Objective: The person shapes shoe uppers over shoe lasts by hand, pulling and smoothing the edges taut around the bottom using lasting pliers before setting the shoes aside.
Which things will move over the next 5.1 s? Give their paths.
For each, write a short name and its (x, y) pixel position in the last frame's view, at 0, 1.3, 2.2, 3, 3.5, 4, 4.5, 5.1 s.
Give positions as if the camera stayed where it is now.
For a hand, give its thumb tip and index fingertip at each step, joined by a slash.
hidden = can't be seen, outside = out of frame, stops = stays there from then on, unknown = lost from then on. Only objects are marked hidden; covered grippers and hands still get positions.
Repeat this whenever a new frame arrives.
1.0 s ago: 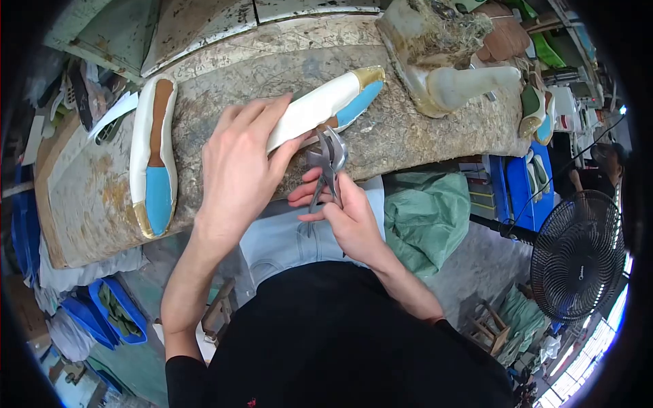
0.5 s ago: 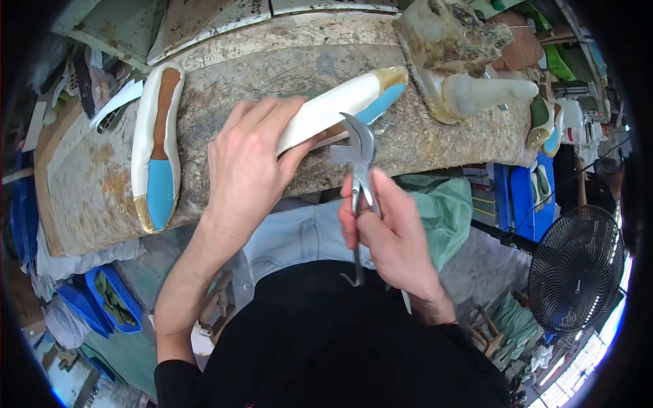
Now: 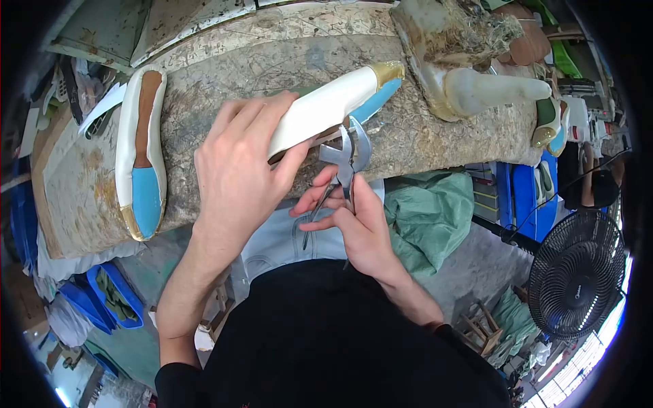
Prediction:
white shoe on green last: (324, 112) (325, 111) (344, 105) (314, 119) (317, 119) (337, 112) (315, 120) (309, 124)
metal lasting pliers: (345, 168) (353, 168) (375, 189) (324, 183) (330, 180) (329, 173) (304, 186) (311, 180)
left hand: (301, 137)/(293, 97) (300, 142)/(288, 103) (342, 125)/(324, 96) (277, 151)/(265, 112) (276, 155)/(266, 113) (322, 134)/(316, 106) (265, 162)/(252, 118) (275, 158)/(257, 118)
right hand: (332, 209)/(315, 177) (353, 207)/(338, 188) (360, 223)/(364, 179) (319, 216)/(307, 185) (323, 220)/(316, 199) (345, 196)/(344, 179) (312, 223)/(292, 199) (322, 201)/(320, 188)

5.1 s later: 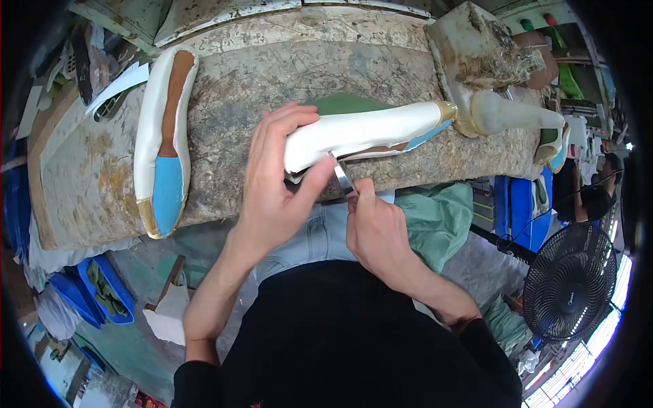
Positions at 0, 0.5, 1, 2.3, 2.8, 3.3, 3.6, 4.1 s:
white shoe on green last: (365, 131) (363, 135) (287, 214) (326, 253) (331, 252) (329, 253) (278, 253) (341, 237)
metal lasting pliers: (346, 184) (379, 186) (423, 223) (410, 236) (372, 236) (399, 245) (422, 217) (479, 226)
left hand: (325, 160)/(313, 117) (315, 173)/(309, 119) (242, 264)/(222, 162) (289, 234)/(324, 214) (289, 235)/(330, 215) (319, 261)/(311, 229) (282, 244)/(341, 261) (344, 263)/(323, 223)
right hand: (354, 205)/(355, 192) (361, 202)/(414, 156) (432, 233)/(395, 231) (412, 256)/(421, 192) (382, 257)/(397, 200) (393, 256)/(417, 198) (423, 232)/(430, 187) (453, 252)/(484, 195)

